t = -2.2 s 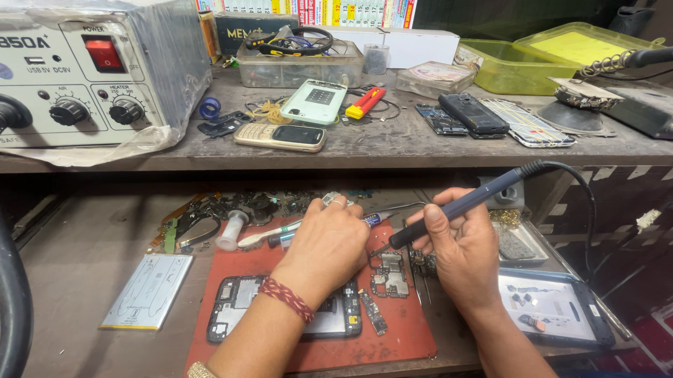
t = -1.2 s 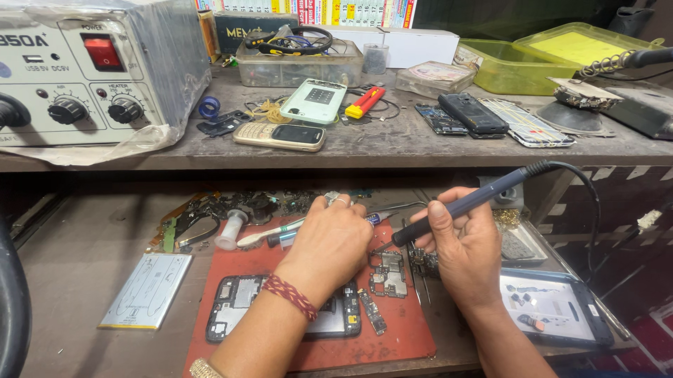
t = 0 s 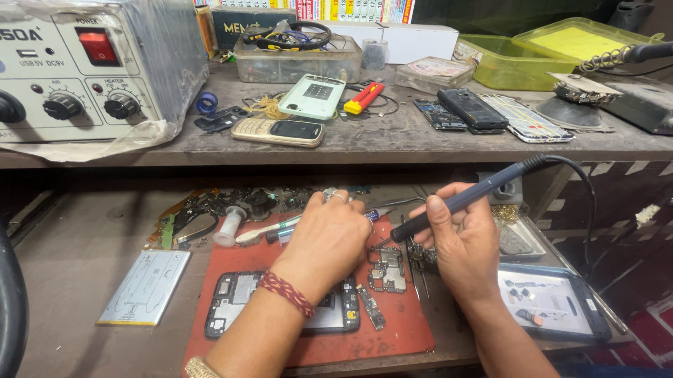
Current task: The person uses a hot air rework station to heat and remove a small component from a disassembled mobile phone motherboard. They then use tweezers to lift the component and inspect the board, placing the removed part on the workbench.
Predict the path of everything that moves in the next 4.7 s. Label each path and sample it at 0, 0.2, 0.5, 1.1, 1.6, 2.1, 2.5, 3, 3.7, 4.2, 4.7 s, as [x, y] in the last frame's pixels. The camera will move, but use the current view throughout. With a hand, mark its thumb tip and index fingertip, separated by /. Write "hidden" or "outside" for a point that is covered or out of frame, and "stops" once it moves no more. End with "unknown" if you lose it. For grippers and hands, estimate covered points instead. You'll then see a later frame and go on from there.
left hand: [352, 241]/[352, 235] [351, 241]/[352, 235] [352, 245]/[350, 237] [356, 253]/[349, 246] [356, 248]/[346, 240] [363, 243]/[359, 242] [350, 252]/[346, 245] [344, 254]/[344, 245] [359, 251]/[352, 249] [361, 237]/[358, 238] [361, 241]/[363, 238]
right hand: [432, 199]/[438, 196] [433, 198]/[438, 195] [436, 196]/[440, 193] [448, 193]/[449, 193] stops

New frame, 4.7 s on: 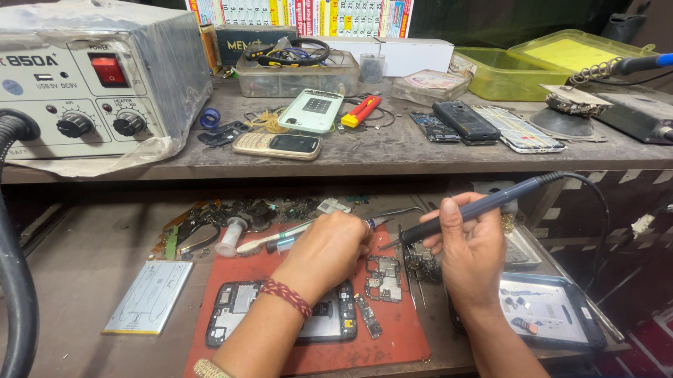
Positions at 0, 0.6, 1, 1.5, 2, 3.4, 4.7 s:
left hand: [361, 251]/[362, 248] [362, 249]/[365, 250] [361, 249]/[366, 250] [361, 249]/[366, 251] [363, 252]/[367, 250] [366, 253]/[375, 241] [373, 237]/[374, 225]
right hand: [449, 201]/[450, 203] [439, 203]/[443, 205] [436, 205]/[440, 206] [432, 205]/[437, 207] stops

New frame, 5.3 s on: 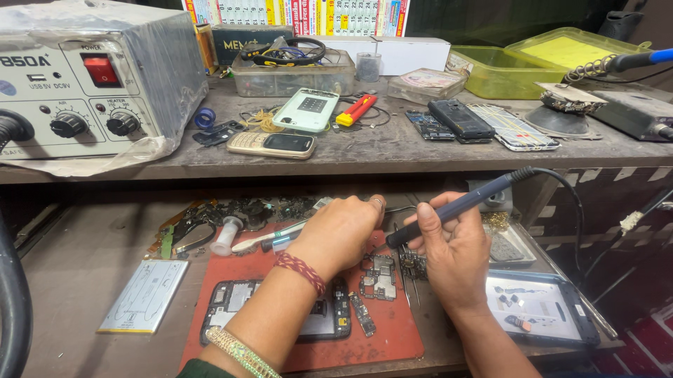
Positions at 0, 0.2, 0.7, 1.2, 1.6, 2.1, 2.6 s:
left hand: [366, 236]/[369, 216] [368, 235]/[369, 216] [372, 238]/[368, 220] [366, 247]/[373, 226] [363, 245]/[372, 228] [354, 243]/[365, 222] [364, 240]/[370, 221]

